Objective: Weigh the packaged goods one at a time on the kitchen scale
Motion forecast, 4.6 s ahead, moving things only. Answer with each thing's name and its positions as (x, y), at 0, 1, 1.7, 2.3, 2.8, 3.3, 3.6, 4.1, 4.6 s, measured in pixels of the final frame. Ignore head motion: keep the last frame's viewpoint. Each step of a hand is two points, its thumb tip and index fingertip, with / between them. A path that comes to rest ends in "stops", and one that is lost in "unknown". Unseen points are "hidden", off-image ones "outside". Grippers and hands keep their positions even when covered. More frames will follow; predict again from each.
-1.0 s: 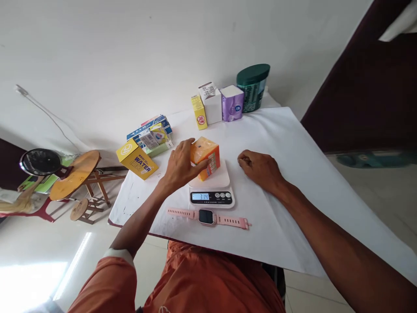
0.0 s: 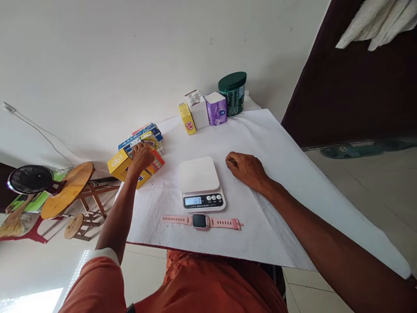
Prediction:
yellow snack box with red logo: (187, 119) (183, 117) (194, 164) (189, 169) (133, 187) (139, 178) (140, 177) (138, 176) (133, 174)
left hand: (151, 157)/(151, 149) (179, 118)/(172, 117) (179, 173)/(177, 156) (166, 204)/(162, 193) (137, 198)/(127, 196) (142, 186)/(139, 181) (141, 185)/(140, 179) (138, 181)/(139, 177) (136, 185)/(119, 173)
right hand: (230, 163)/(227, 167) (233, 161)/(228, 166) (229, 162)/(226, 162) (192, 170)/(194, 151) (145, 186)/(148, 175) (176, 140)/(178, 130) (203, 120)/(223, 106) unknown

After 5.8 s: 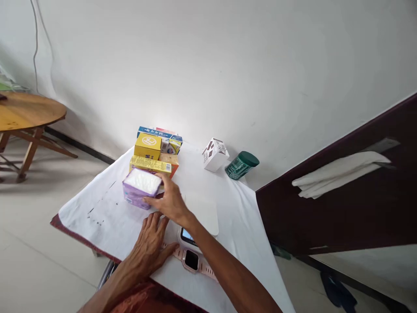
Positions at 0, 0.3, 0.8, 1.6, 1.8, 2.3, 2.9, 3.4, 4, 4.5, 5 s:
purple tissue pack: (142, 189) (123, 176) stops
white Super Meal box: (215, 154) (215, 154) (215, 153) (217, 188) (212, 200) (209, 199) (160, 208) (144, 203) (153, 199) stops
left hand: (173, 240)/(171, 218) (169, 231)/(164, 208) (169, 235)/(168, 209) (174, 239)/(170, 212) (176, 238)/(170, 212) (178, 240)/(175, 224) (179, 253)/(179, 232) (184, 262)/(179, 229) (176, 245)/(176, 223) (175, 248)/(176, 221) (178, 249)/(179, 221)
right hand: (143, 199)/(153, 175) (161, 186)/(169, 163) (211, 152)/(229, 151) (233, 198)/(238, 182) (230, 221)/(235, 194) (213, 208)/(219, 183) (168, 222)/(163, 185) (158, 213)/(140, 185) (200, 177)/(198, 161) (238, 157)/(265, 155) (237, 159)/(256, 156)

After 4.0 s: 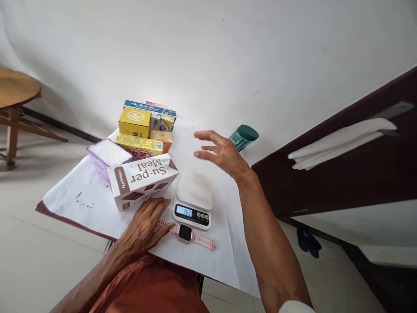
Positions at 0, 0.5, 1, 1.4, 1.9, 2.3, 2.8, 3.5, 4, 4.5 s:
white Super Meal box: (142, 182) (142, 182) (142, 182) (142, 182) (142, 182) (142, 182) (142, 182) (142, 182) (142, 184) (189, 163)
dark green canister: (243, 138) (240, 138) (240, 140) (239, 151) (212, 178) (210, 178) (194, 131) (183, 130) stops
left hand: (170, 222)/(170, 202) (170, 224)/(170, 201) (173, 226)/(173, 200) (174, 226)/(172, 203) (175, 225)/(172, 204) (175, 225)/(172, 207) (175, 225)/(172, 208) (176, 228)/(171, 213) stops
right hand: (193, 154)/(192, 138) (237, 132)/(265, 128) (235, 134)/(255, 129) (241, 150)/(255, 131) (210, 188)/(224, 152) (207, 192)/(225, 156) (190, 128)/(212, 116) (179, 132)/(201, 112) (148, 193)/(142, 160) (196, 183)/(203, 145)

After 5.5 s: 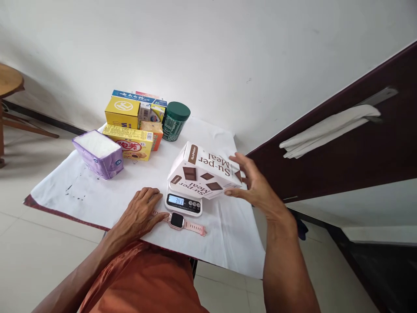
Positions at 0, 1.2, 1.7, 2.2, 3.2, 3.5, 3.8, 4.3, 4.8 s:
purple tissue pack: (99, 155) (99, 155) (99, 155) (99, 155) (196, 174) (196, 175) (196, 173) (206, 133) (202, 124)
white Super Meal box: (205, 171) hidden hidden (223, 125) stops

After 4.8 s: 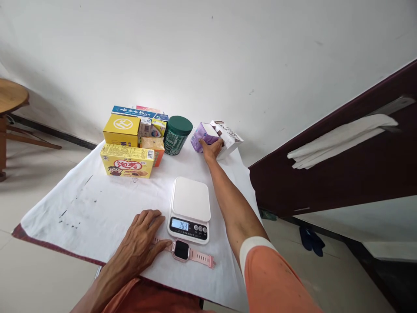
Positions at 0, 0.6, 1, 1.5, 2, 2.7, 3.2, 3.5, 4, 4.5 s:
yellow snack box with red logo: (128, 162) (128, 162) (126, 165) (146, 164) (205, 196) (206, 192) (218, 156) (210, 151) (206, 148) (206, 148)
left hand: (166, 238)/(166, 221) (169, 240)/(168, 223) (171, 245)/(167, 225) (173, 238)/(167, 209) (180, 245)/(175, 201) (179, 233)/(175, 192) (178, 224)/(177, 187) (179, 222)/(177, 188) (177, 224)/(176, 190) (175, 224)/(177, 194)
right hand: (199, 140)/(214, 137) (199, 147)/(211, 144) (140, 166)/(146, 144) (159, 172)/(164, 156) (218, 200)/(219, 184) (216, 209)/(221, 187) (224, 165)/(232, 160) (216, 156)/(224, 151) (207, 148)/(222, 137) (168, 135)/(189, 121)

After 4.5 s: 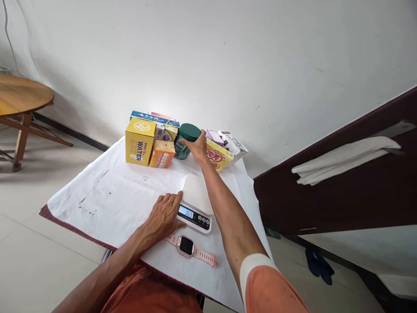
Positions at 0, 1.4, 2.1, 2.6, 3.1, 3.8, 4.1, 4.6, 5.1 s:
small orange carton: (162, 154) (162, 154) (162, 154) (162, 154) (162, 154) (165, 159) (187, 159) (208, 189) (209, 190)
dark green canister: (187, 141) (219, 180) (253, 173) (243, 161) stops
right hand: (179, 139)/(199, 128) (206, 191)/(230, 168) (239, 174)/(261, 174) (227, 161)/(247, 162) (205, 160)/(219, 147) (165, 163)/(169, 148) (185, 165)/(194, 150) (206, 194)/(214, 175) (208, 199)/(217, 187)

